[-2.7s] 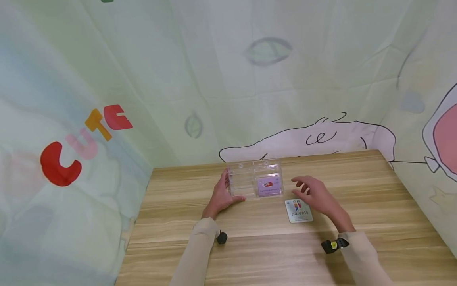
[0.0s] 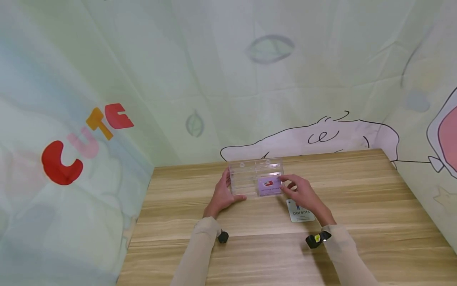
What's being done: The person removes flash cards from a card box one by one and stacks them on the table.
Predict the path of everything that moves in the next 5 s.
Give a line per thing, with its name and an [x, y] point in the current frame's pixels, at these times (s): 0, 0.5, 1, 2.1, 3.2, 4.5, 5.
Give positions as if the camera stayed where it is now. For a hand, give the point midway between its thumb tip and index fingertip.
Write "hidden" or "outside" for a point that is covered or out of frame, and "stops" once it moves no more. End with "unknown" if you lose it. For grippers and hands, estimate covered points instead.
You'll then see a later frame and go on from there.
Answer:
purple flash card with red picture: [269, 185] [269, 185] [269, 186] [271, 185] [295, 194] [300, 209] [300, 210]
right hand: [270, 183] [270, 183] [269, 184] [267, 184] [289, 189] [294, 203] [294, 204]

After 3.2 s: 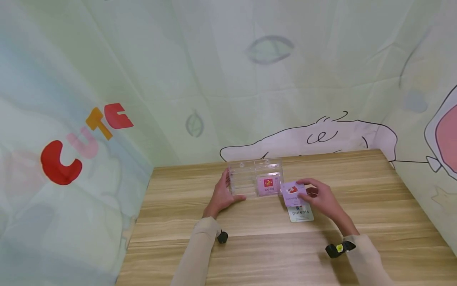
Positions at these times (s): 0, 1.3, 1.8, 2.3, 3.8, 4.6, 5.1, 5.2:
purple flash card with red picture: [294, 194] [299, 209] [299, 209] stops
right hand: [288, 188] [293, 203] [293, 204] [291, 204] [269, 187] stops

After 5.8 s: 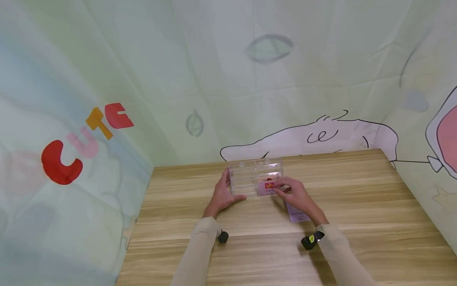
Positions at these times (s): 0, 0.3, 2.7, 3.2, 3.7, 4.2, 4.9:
pink flash card reading "card": [269, 188] [271, 185] [299, 208] stops
right hand: [265, 189] [266, 186] [292, 201] [291, 203] [291, 204] [291, 204] [280, 189]

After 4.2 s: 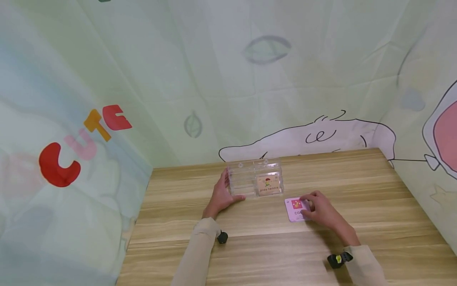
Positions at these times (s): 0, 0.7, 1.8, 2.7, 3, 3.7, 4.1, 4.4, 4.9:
peach flash card reading "play tennis": [268, 185] [268, 185] [268, 185] [269, 186] [268, 185] [268, 185] [268, 185] [270, 186] [277, 179]
right hand: [290, 204] [279, 189] [267, 182] [267, 181] [268, 182] [267, 186] [265, 185] [266, 183] [271, 177]

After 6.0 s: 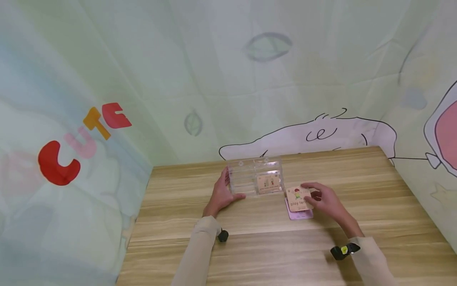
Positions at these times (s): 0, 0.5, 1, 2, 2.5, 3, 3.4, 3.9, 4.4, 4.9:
peach flash card reading "play tennis": [299, 199] [298, 205] [299, 206] stops
right hand: [293, 191] [293, 198] [292, 200] [292, 201] [291, 199] [289, 186] [277, 183] [266, 182] stops

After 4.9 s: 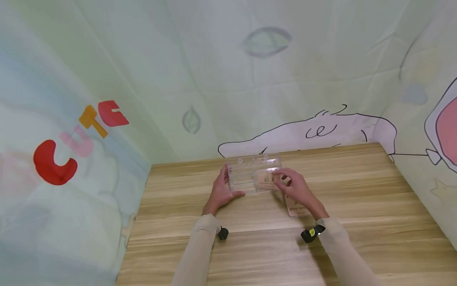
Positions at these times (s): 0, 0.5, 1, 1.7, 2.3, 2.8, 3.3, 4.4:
peach flash card with two figures: [268, 180] [273, 177] [282, 179] [297, 194] [298, 202] stops
right hand: [264, 178] [268, 175] [276, 175] [291, 188] [292, 196] stops

